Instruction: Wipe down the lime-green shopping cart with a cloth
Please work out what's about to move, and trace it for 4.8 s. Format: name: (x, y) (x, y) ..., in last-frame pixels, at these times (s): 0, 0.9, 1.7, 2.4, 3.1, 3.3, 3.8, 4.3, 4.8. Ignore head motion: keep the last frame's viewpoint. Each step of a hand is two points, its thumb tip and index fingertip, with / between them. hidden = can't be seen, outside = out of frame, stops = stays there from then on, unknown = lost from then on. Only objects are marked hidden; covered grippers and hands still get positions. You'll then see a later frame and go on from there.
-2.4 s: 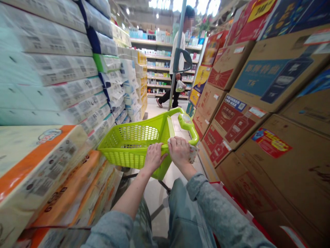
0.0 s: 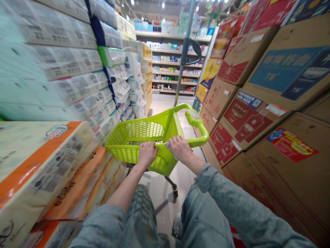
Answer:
lime-green shopping cart: (158, 140) (162, 141) (167, 141) (169, 140) (169, 141) (170, 140) (169, 139) stops
grey-white wiping cloth: (170, 145) (179, 146) (188, 147) (185, 146) (175, 149) (186, 148) (179, 147) (176, 144) (185, 152)
left hand: (157, 148)/(155, 146) (161, 150)/(162, 148) (176, 155)/(174, 150) (167, 154)/(164, 156) (168, 154)/(166, 155) (169, 153)/(165, 155) (170, 152)/(167, 152) (171, 153)/(169, 145) (171, 154)/(170, 150)
right hand: (171, 145)/(171, 144) (182, 147)/(179, 141) (186, 148)/(188, 144) (181, 142)/(187, 145) (177, 151)/(174, 146) (189, 147)/(185, 141) (186, 148)/(181, 142) (182, 148)/(181, 149) (188, 154)/(187, 148)

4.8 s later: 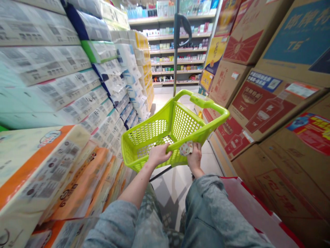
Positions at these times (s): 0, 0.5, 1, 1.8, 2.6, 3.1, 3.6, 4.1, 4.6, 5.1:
grey-white wiping cloth: (186, 149) (190, 154) (190, 153) (180, 151) (175, 144) (176, 143) (167, 146) (148, 154) (180, 138) (159, 147)
left hand: (171, 152)/(170, 147) (171, 152)/(169, 148) (170, 152)/(168, 148) (169, 148)/(169, 147) (166, 150)/(168, 145) (151, 151)/(150, 156) (144, 151)/(144, 158) (144, 152)/(144, 158) (143, 151)/(143, 158) (145, 150)/(145, 155)
right hand: (190, 151)/(189, 144) (193, 153)/(192, 149) (192, 155)/(191, 153) (183, 150)/(181, 147) (178, 145)/(178, 142) (178, 143)/(180, 142) (169, 146)/(172, 145) (149, 155)/(152, 154) (181, 139)/(183, 138) (159, 149)/(162, 147)

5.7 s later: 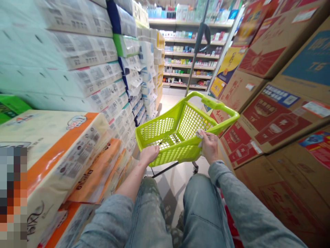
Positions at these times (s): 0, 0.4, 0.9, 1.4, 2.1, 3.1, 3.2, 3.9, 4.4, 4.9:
lime-green shopping cart: (180, 132) (180, 130) (175, 127) (176, 127) (180, 129) (181, 128) (180, 128) (187, 124) (186, 121) (185, 122)
grey-white wiping cloth: (182, 145) (188, 146) (165, 153) (179, 141) (177, 147) (188, 152) (187, 152) (187, 145) (186, 142) (186, 141)
left hand: (159, 146)/(155, 153) (160, 145)/(157, 152) (164, 146)/(162, 148) (162, 145)/(160, 150) (161, 146)/(157, 152) (162, 145)/(158, 152) (162, 145)/(157, 152) (179, 146)/(178, 141) (180, 142)/(181, 137) (179, 141)/(180, 136)

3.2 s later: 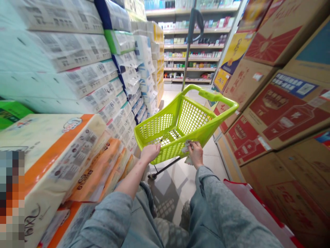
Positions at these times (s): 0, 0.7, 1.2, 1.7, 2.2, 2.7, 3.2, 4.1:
lime-green shopping cart: (179, 126) (187, 121) (186, 118) stops
grey-white wiping cloth: (187, 150) (188, 143) (186, 140) (187, 138) (186, 140) (186, 139) (185, 143) (183, 145)
left hand: (160, 144)/(157, 151) (178, 145)/(177, 140) (179, 140)/(181, 135) (178, 139)/(180, 134) (179, 139)/(180, 134) (180, 136)/(181, 134) (182, 135)/(182, 134) (180, 132)/(182, 134)
right hand: (190, 145)/(187, 143) (190, 142)/(187, 138) (189, 139)/(186, 136) (189, 137)/(187, 138) (188, 139)/(185, 137) (188, 137)/(186, 137) (186, 138)/(183, 139) (184, 139)/(183, 143)

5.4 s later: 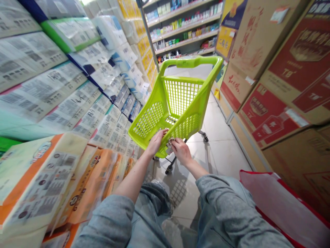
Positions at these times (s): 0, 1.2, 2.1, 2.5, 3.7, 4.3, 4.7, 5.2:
right hand: (172, 144)/(169, 146) (172, 145)/(170, 148) (174, 147)/(172, 148) (171, 150)/(170, 151) (172, 149)/(169, 151) (175, 147)/(171, 149) (177, 146)/(174, 145) (178, 143)/(176, 145)

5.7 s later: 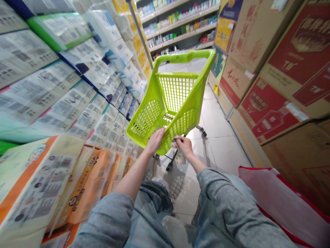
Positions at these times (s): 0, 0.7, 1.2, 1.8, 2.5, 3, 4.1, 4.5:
left hand: (163, 130)/(168, 129) (163, 131)/(167, 130) (162, 132)/(166, 131) (164, 132)/(167, 131) (164, 131)/(169, 131) (165, 131)/(169, 131) (168, 135)/(169, 130) (167, 140)/(168, 133)
right hand: (178, 140)/(175, 141) (175, 140)/(175, 140) (182, 139)/(179, 140) (177, 142)/(176, 141) (175, 145)/(173, 145) (172, 148)/(171, 150) (179, 144)/(177, 143) (181, 137)/(180, 135)

